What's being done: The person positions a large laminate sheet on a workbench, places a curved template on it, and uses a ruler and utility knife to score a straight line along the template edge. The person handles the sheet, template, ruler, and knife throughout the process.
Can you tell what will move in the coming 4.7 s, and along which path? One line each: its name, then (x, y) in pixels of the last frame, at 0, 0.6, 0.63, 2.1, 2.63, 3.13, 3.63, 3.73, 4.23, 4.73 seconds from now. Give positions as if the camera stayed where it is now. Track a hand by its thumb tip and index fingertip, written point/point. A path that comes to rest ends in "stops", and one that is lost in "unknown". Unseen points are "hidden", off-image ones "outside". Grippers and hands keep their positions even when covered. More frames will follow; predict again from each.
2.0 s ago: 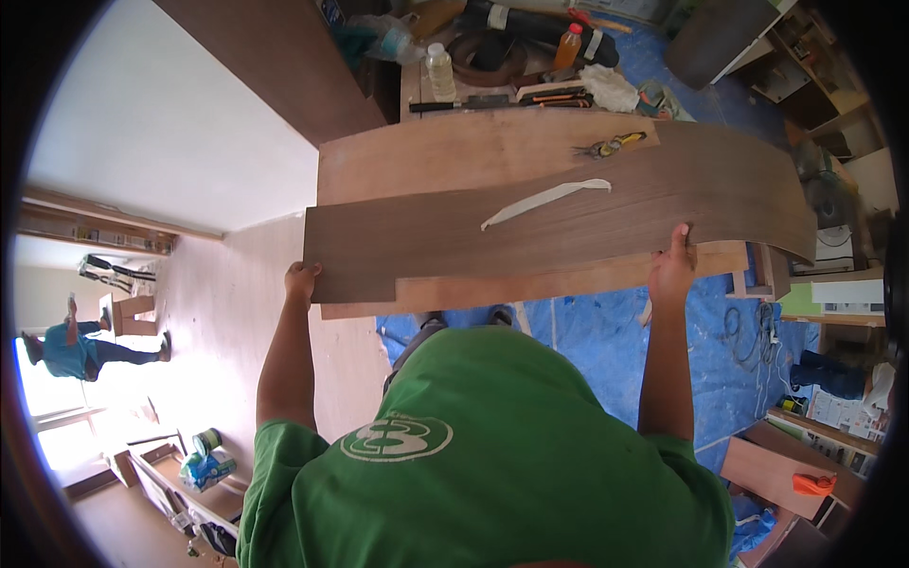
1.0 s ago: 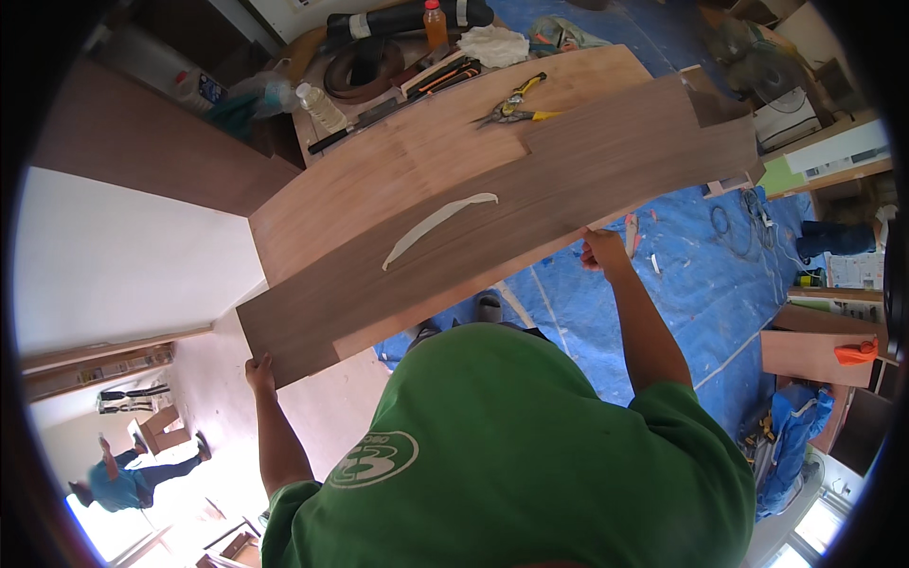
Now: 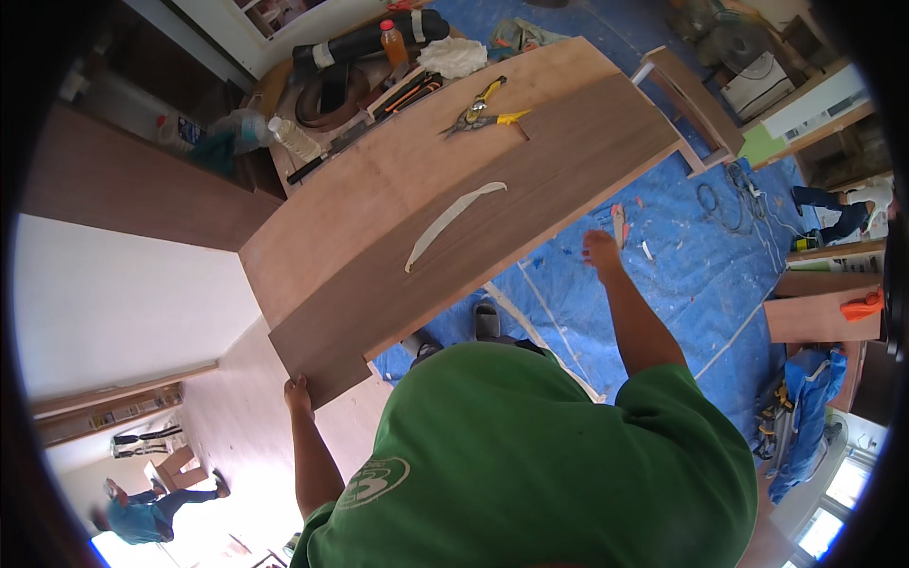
long brown laminate sheet: (469, 241) (474, 238) (467, 245) (467, 245) (467, 245) (461, 244) (446, 242) (442, 238) (378, 185) (482, 216)
left hand: (301, 373)/(295, 376) (291, 373)/(277, 376) (286, 372)/(273, 376) (427, 335)/(437, 342) (371, 390)/(377, 390) (349, 378)/(349, 374) (334, 379)/(331, 379) (329, 380)/(326, 381) (278, 375)/(273, 366) (288, 348)/(286, 329)
right hand: (585, 237)/(581, 234) (573, 313)/(581, 318) (572, 308)/(580, 314) (635, 191)/(639, 199) (591, 131)/(573, 99) (583, 127)/(565, 91) (580, 103)/(577, 87) (584, 92)/(580, 75) (605, 41)/(611, 28) (629, 162)/(620, 152)

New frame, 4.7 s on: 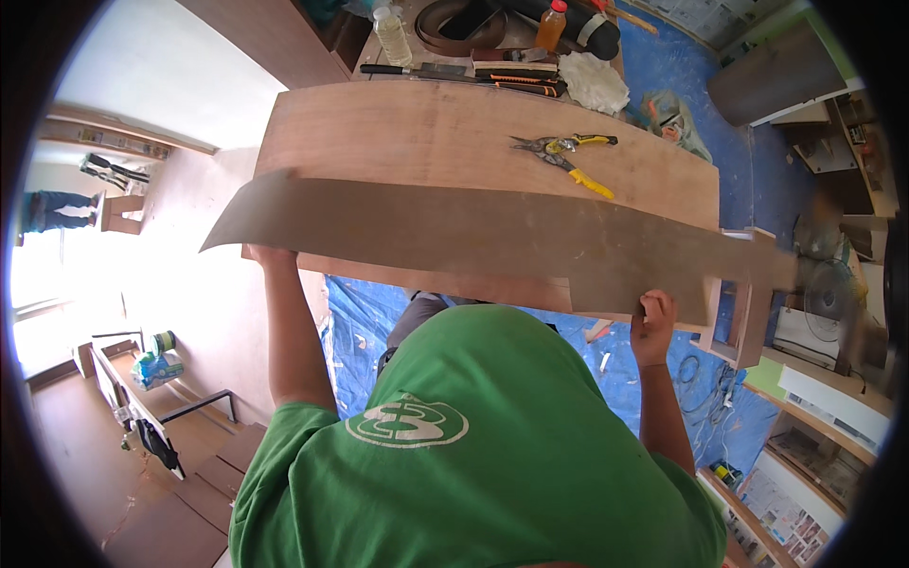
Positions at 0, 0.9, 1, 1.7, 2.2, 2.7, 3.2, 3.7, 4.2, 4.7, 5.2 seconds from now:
long brown laminate sheet: (490, 234) (465, 241) (466, 242) (475, 243) (480, 244) (469, 248) stops
left hand: (250, 209)/(262, 190) (307, 251)/(311, 273) (306, 252)/(308, 272) (404, 255)/(394, 268) (429, 307)/(444, 309) (393, 319)/(392, 325) (391, 337)/(393, 335) (393, 342)/(394, 336) (365, 324)/(361, 334) (285, 315)/(270, 308) (267, 222)/(252, 222)
right hand: (642, 315)/(643, 301) (620, 328)/(636, 312) (615, 330)/(635, 312) (621, 306)/(635, 296) (624, 282)/(630, 289) (557, 349)/(549, 354) (542, 324)/(532, 325) (541, 340)/(529, 354) (532, 157)/(533, 161) (482, 89)/(483, 85) (475, 76)/(469, 71)

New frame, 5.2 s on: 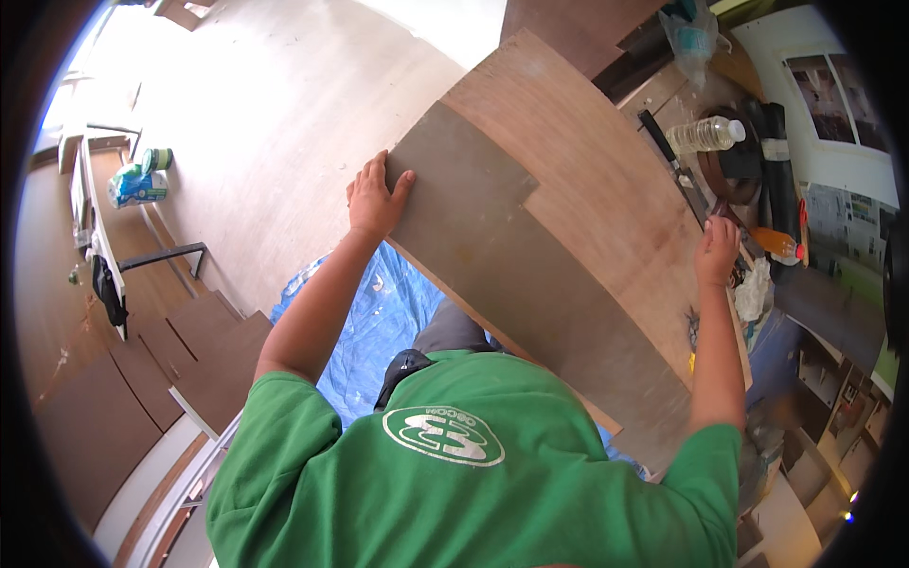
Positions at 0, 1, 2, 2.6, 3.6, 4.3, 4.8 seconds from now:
steel ruler: (714, 216) (463, 181) (467, 174) stops
left hand: (407, 172)/(379, 150) (398, 148)/(375, 132) (410, 134)/(378, 110) stops
right hand: (709, 224)/(710, 215) (535, 246)/(543, 218) stops

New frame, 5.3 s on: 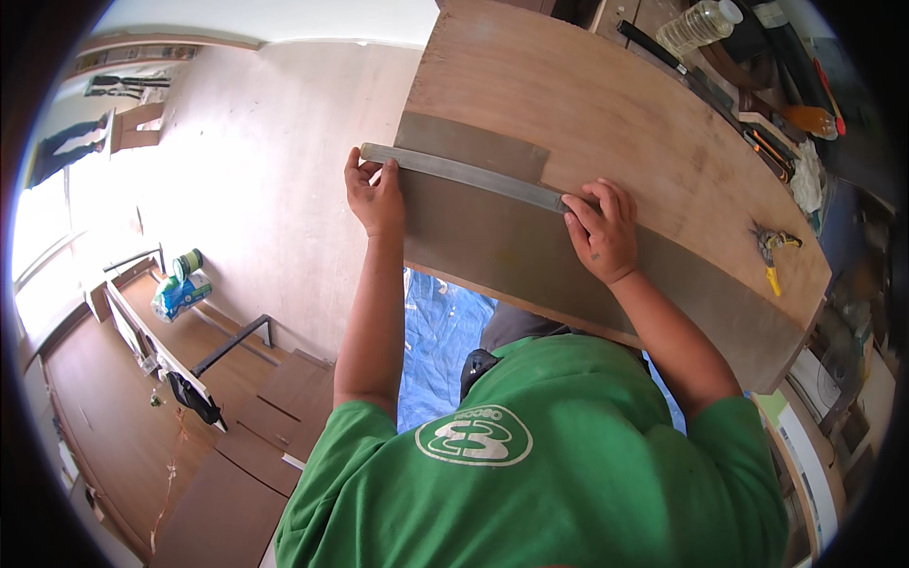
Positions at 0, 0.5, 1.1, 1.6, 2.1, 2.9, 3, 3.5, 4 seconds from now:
left hand: (390, 160)/(356, 151) (386, 162)/(349, 148) (388, 160)/(356, 147) (389, 160)/(359, 148) (392, 159)/(361, 146) (392, 158)/(360, 146) (396, 161)/(364, 148) (485, 172)/(412, 152) (484, 179)/(409, 157)
right hand: (573, 216)/(569, 197) (573, 215)/(570, 194) (575, 218)/(562, 194) (574, 220)/(557, 191) (562, 213)/(555, 191) (561, 210)/(556, 192) (561, 209)/(556, 192) (556, 206)/(551, 187) (555, 209)/(549, 188)

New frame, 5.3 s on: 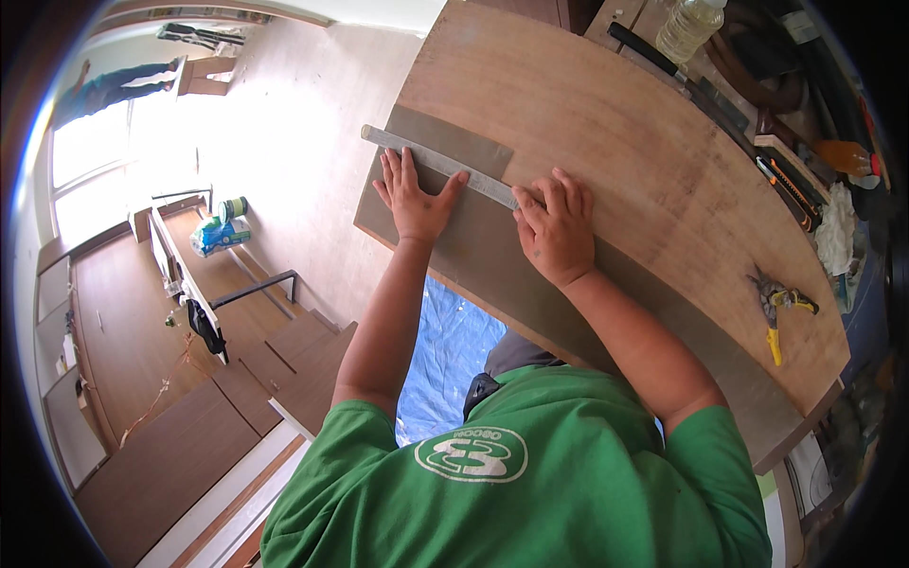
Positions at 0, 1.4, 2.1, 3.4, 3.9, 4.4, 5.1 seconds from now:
right hand: (522, 215)/(518, 190) (526, 218)/(523, 194) (543, 224)/(548, 205) stops

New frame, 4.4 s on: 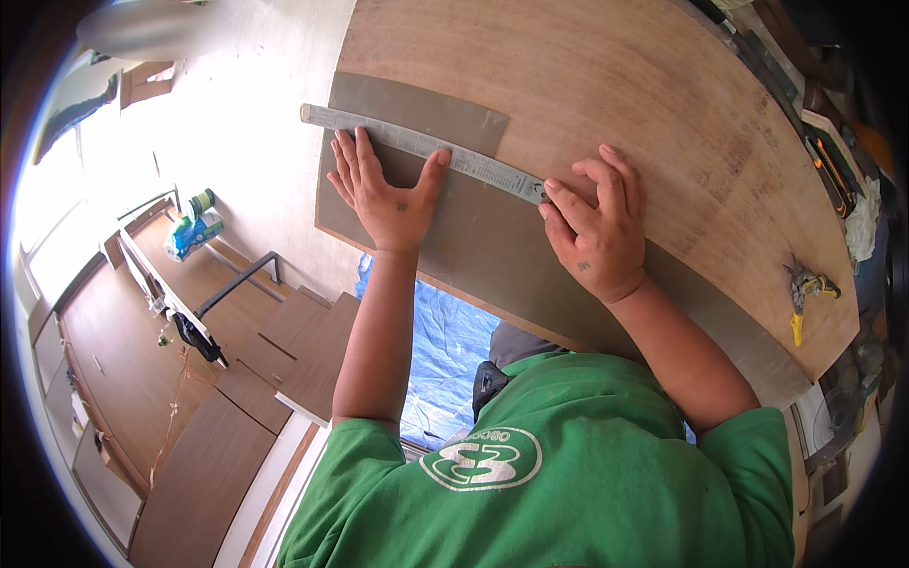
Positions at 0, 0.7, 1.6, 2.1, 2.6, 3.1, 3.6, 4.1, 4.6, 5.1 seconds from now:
right hand: (553, 208)/(553, 188) (554, 204)/(554, 186) (554, 205)/(555, 186) (555, 205)/(555, 186) (556, 201)/(557, 182) (551, 191)/(555, 170) (549, 192)/(554, 170) (550, 193)/(552, 172) (545, 198)/(548, 181) (537, 199)/(544, 183)

